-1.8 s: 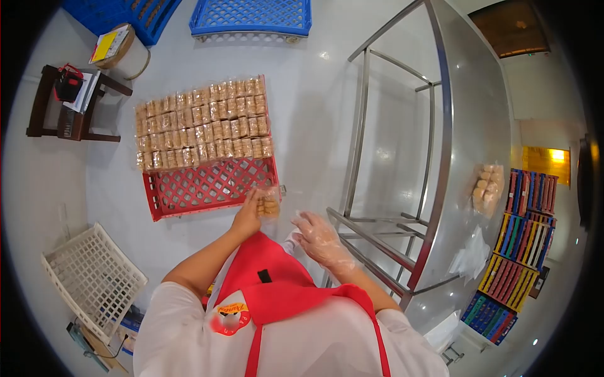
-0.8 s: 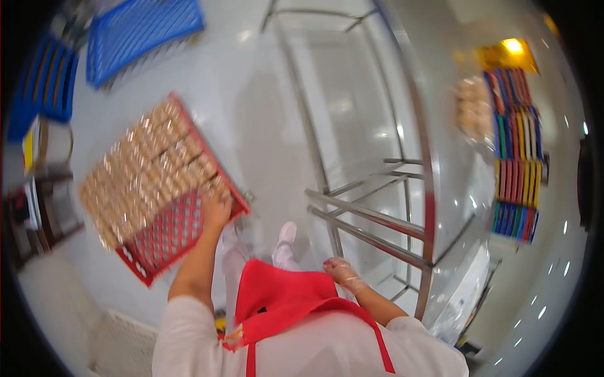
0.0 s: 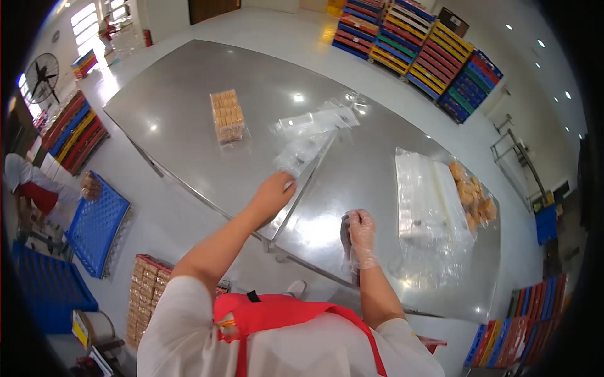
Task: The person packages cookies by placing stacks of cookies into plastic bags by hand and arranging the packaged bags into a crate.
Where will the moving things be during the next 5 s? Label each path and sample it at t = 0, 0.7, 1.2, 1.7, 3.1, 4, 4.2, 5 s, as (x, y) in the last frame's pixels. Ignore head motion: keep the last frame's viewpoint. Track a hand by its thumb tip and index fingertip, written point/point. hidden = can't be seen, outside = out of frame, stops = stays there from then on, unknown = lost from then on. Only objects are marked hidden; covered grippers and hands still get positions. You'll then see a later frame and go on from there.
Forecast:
clear bag of stacked cookies: (227, 117) (227, 117) (228, 115) (185, 256) (188, 305) hidden hidden hidden
empty clear plastic bag: hidden hidden hidden hidden hidden (294, 184) (304, 163) (286, 186)
left hand: (294, 185)/(291, 177) (279, 126)/(269, 112) (221, 126)/(221, 121) (140, 225)/(144, 225) (180, 309)/(179, 309) (298, 155)/(294, 147) (314, 140)/(306, 131) (292, 150)/(290, 148)
right hand: (352, 213)/(350, 215) (363, 197)/(360, 199) (360, 196)/(360, 198) (299, 215)/(301, 214) (239, 179)/(241, 181) (363, 210)/(361, 210) (370, 206)/(368, 208) (365, 206)/(365, 208)

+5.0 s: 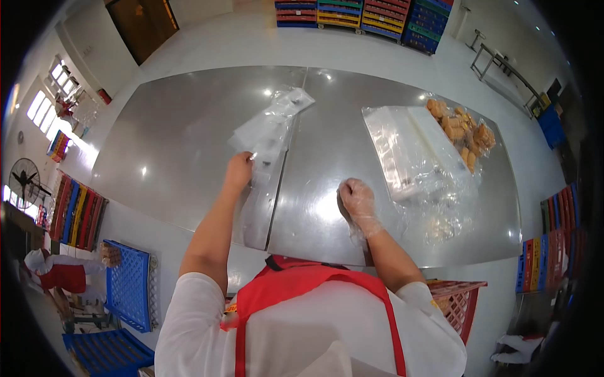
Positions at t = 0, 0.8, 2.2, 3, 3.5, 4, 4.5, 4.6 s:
empty clear plastic bag: (260, 193) (312, 230) (311, 220) (322, 211) (332, 192) (339, 180) (351, 175) (352, 180)
left hand: (252, 158)/(250, 156) (305, 243)/(307, 242) (298, 190)/(296, 205) (306, 223)/(307, 222) (289, 189)/(310, 173) (335, 202)/(355, 177) (257, 240)/(264, 234) (234, 263)/(236, 259)
right hand: (340, 185)/(344, 186) (428, 174)/(429, 170) (316, 219)/(316, 218) (311, 221)/(313, 179) (361, 188)/(363, 178) (329, 193)/(327, 174) (330, 174)/(341, 156) (338, 176)/(344, 169)

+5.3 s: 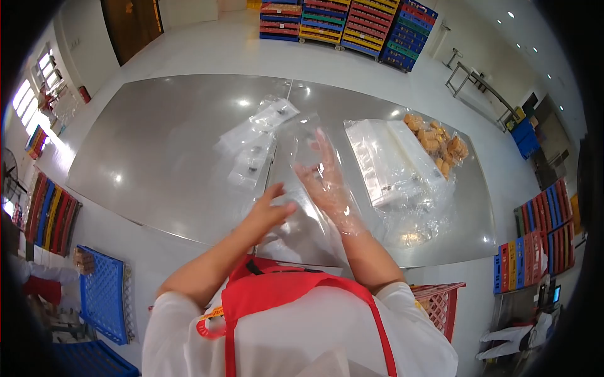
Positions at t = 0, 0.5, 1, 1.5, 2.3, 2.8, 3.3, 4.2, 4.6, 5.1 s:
empty clear plastic bag: (316, 170) (335, 146) (318, 206) (310, 198) (342, 207) (342, 207) hidden hidden hidden hidden
bunch of wrapped cookie stacks: hidden hidden hidden (419, 307) (419, 307) (420, 308) (413, 307) (413, 309) (417, 312) (461, 316)
left hand: (292, 209)/(285, 191) (322, 175)/(336, 162) (287, 171)/(287, 176) (296, 155)/(295, 156) (439, 318)/(442, 310) (430, 308)/(432, 301) (431, 309)/(433, 302) (424, 306)/(421, 299) (430, 310)/(430, 304) (462, 325)/(466, 318)
right hand: (299, 168)/(322, 133) (311, 130)/(335, 100) (321, 234)/(328, 184) (397, 273)/(397, 268) (411, 355)/(410, 353) (430, 316)/(427, 316) (423, 309)/(419, 313) (431, 318)/(430, 312) (433, 319)/(433, 314) (474, 333)/(480, 321)

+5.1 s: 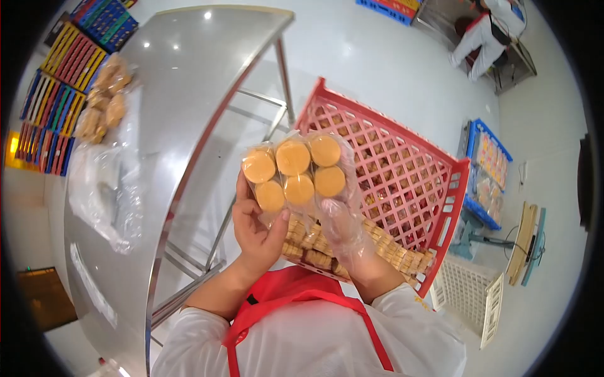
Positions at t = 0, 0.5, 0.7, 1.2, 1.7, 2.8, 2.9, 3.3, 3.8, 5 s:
bunch of wrapped cookie stacks: (294, 172) (76, 337) (71, 350) (76, 357) (82, 353) (81, 350) (80, 349) (96, 292) (88, 263) (93, 261)
left hand: (282, 210)/(260, 207) (100, 375)/(88, 363) unknown
right hand: (324, 200)/(332, 143) outside/(66, 345) unknown

